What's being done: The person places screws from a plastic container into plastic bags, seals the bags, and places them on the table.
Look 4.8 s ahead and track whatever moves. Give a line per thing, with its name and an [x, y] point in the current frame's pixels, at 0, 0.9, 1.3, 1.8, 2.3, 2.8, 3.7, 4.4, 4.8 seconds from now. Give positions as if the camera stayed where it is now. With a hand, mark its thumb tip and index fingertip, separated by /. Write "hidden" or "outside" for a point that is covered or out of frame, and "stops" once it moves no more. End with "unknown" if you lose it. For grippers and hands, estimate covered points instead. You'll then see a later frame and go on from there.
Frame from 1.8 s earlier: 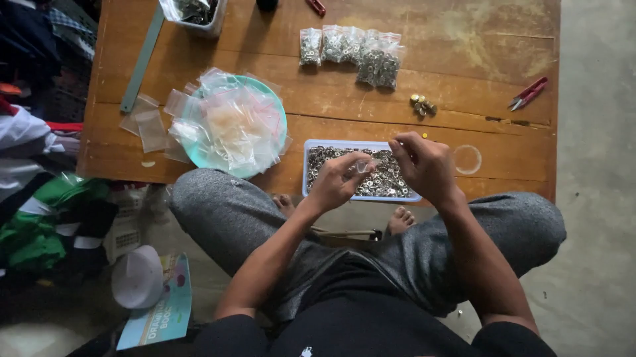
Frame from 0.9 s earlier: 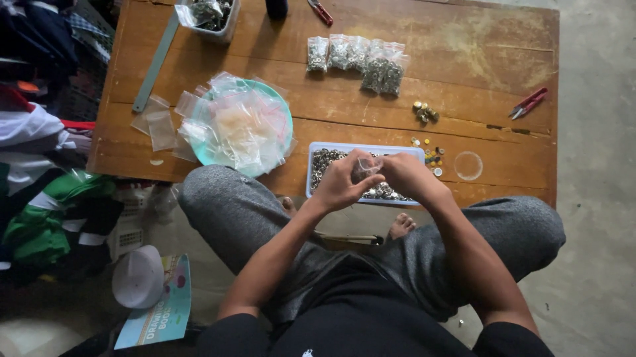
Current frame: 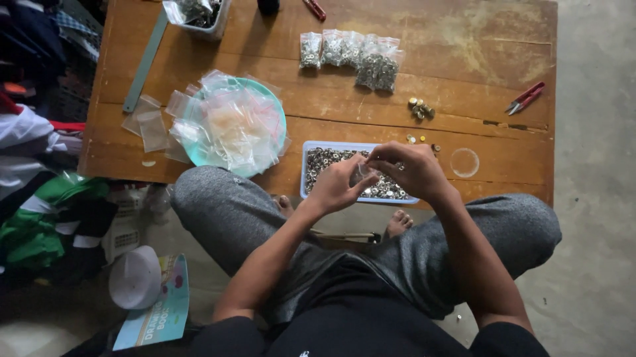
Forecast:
left hand: [378, 178]/[367, 172] [363, 183]/[364, 160] [371, 179]/[366, 154] [367, 176]/[366, 159] [370, 174]/[365, 164] [366, 166]/[360, 161] [372, 176]/[361, 167] [367, 176]/[360, 169] [372, 187]/[366, 174]
right hand: [373, 166]/[368, 155] [389, 162]/[379, 163] [373, 192]/[370, 172] [361, 190]/[359, 176] [372, 177]/[372, 174] [368, 179]/[368, 173] [379, 178]/[376, 174] [378, 174]/[374, 167] [375, 176]/[367, 171]

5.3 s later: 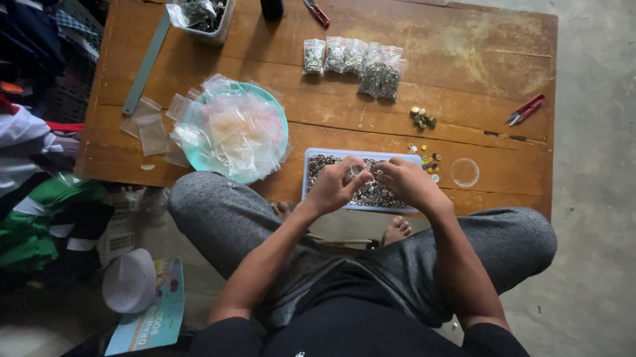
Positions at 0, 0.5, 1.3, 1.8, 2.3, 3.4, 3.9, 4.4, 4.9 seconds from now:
small clear zip bag with metal pieces: [354, 175] [354, 173] [358, 180] [362, 181] [364, 184] [366, 182] [369, 177] [364, 180] [361, 180]
left hand: [370, 175]/[366, 173] [367, 168]/[365, 169] [371, 182]/[369, 176] [375, 193]/[376, 171] [373, 195]/[377, 176] [368, 190]/[377, 178] [376, 186]/[378, 174] [377, 190]/[368, 184] [374, 191]/[371, 174]
right hand: [381, 179]/[376, 169] [374, 184]/[369, 175] [382, 176]/[374, 169] [379, 177]/[377, 168] [377, 176]/[376, 173] [378, 181]/[377, 174] [389, 167]/[382, 157] [379, 177]/[374, 175] [375, 175]/[371, 171]

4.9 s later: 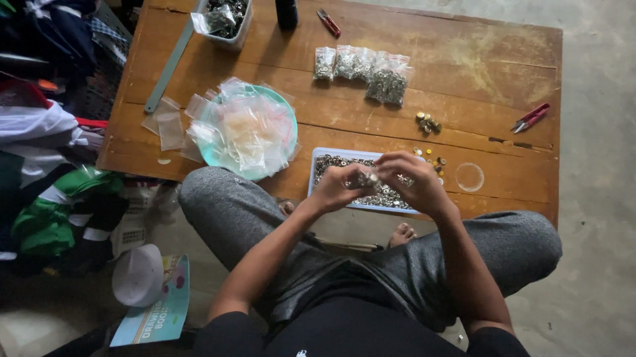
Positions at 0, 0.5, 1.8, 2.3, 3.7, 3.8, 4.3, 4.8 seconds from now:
left hand: [377, 192]/[374, 176] [374, 180]/[366, 166] [378, 180]/[370, 172] [379, 182]/[372, 172] [378, 185]/[376, 169] [376, 183]/[373, 167] [376, 172]/[369, 163] [376, 174]/[372, 167]
right hand: [379, 176]/[375, 172] [356, 198]/[357, 180] [381, 181]/[380, 169] [381, 164]/[382, 165] [387, 165]/[382, 162] [388, 167]/[385, 160] [360, 192]/[366, 184] [367, 181]/[380, 183]

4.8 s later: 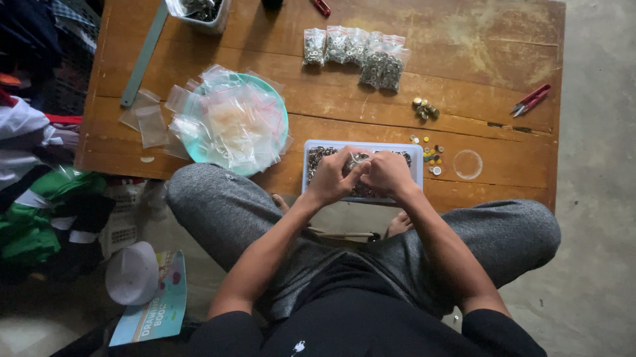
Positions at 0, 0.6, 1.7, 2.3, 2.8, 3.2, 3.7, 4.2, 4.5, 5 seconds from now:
small clear zip bag with metal pieces: [356, 163] [363, 166] [368, 166] [356, 164] [357, 169] [350, 167] [364, 174] stops
left hand: [370, 163]/[366, 156] [374, 174]/[363, 163] [382, 178]/[378, 157] [371, 163]/[366, 158] [376, 171]/[362, 151] [370, 167]/[358, 158] [384, 177]/[370, 166] [380, 178]/[369, 171] stops
right hand: [360, 169]/[374, 170] [379, 161]/[370, 152] [371, 182]/[376, 172] [375, 170]/[383, 168] [376, 170]/[380, 169] [379, 166]/[376, 163] [380, 167]/[377, 163] [383, 163]/[379, 158] stops

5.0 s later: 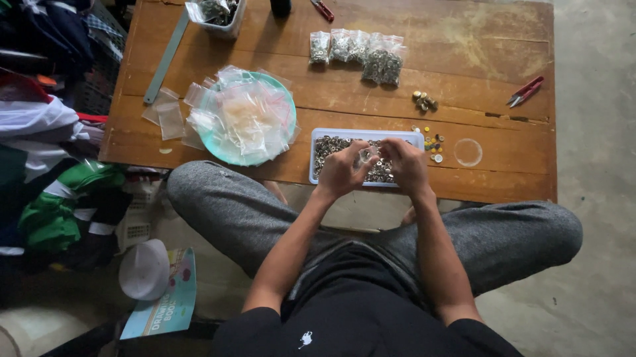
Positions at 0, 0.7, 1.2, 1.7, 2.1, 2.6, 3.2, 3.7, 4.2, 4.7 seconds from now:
small clear zip bag with metal pieces: [366, 157] [362, 159] [351, 147] [354, 146] [355, 144] [355, 146] [354, 145] [361, 154] [356, 141] [358, 142]
left hand: [377, 159]/[369, 150] [382, 157]/[369, 159] [365, 140]/[365, 145] [370, 140]/[365, 145] [371, 138]/[365, 142] [375, 142]/[368, 146] [372, 140]/[364, 145] [379, 150]/[371, 151] [368, 147]/[365, 127] [376, 145]/[370, 129]
right hand: [384, 146]/[379, 145] [365, 149]/[359, 142] [375, 170]/[372, 147] [370, 159]/[376, 155] [370, 152]/[377, 153] [384, 152]/[376, 148] [377, 148]/[375, 142] [370, 150]/[367, 145] [380, 157]/[376, 148] [384, 170]/[378, 163]

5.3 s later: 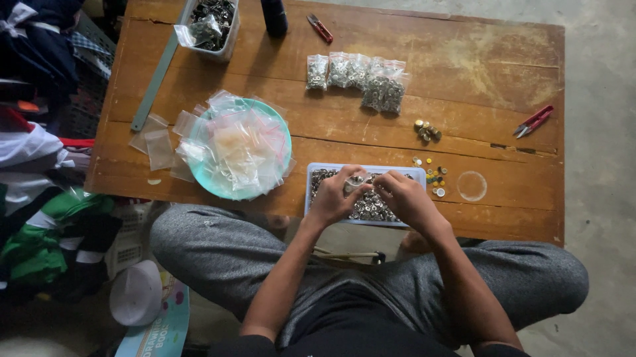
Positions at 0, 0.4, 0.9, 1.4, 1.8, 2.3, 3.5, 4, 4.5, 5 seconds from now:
small clear zip bag with metal pieces: [354, 184] [361, 191] [362, 193] [362, 196] [361, 192] [358, 189] [353, 184] [352, 183] [355, 186] [356, 188]
left hand: [373, 188]/[365, 173] [372, 193]/[366, 187] [376, 201]/[371, 186] [375, 201]/[372, 187] [375, 199]/[370, 188] [373, 193]/[368, 182] [369, 187]/[365, 178] [369, 185]/[362, 177] [372, 190]/[364, 181] [372, 193]/[365, 185]
right hand: [378, 191]/[375, 187] [383, 186]/[379, 178] [379, 190]/[372, 186] [379, 191]/[372, 187] [384, 185]/[385, 180] [383, 194]/[373, 187] [380, 191]/[378, 171] [378, 204]/[375, 198] [382, 189]/[371, 182] [382, 191]/[374, 185]

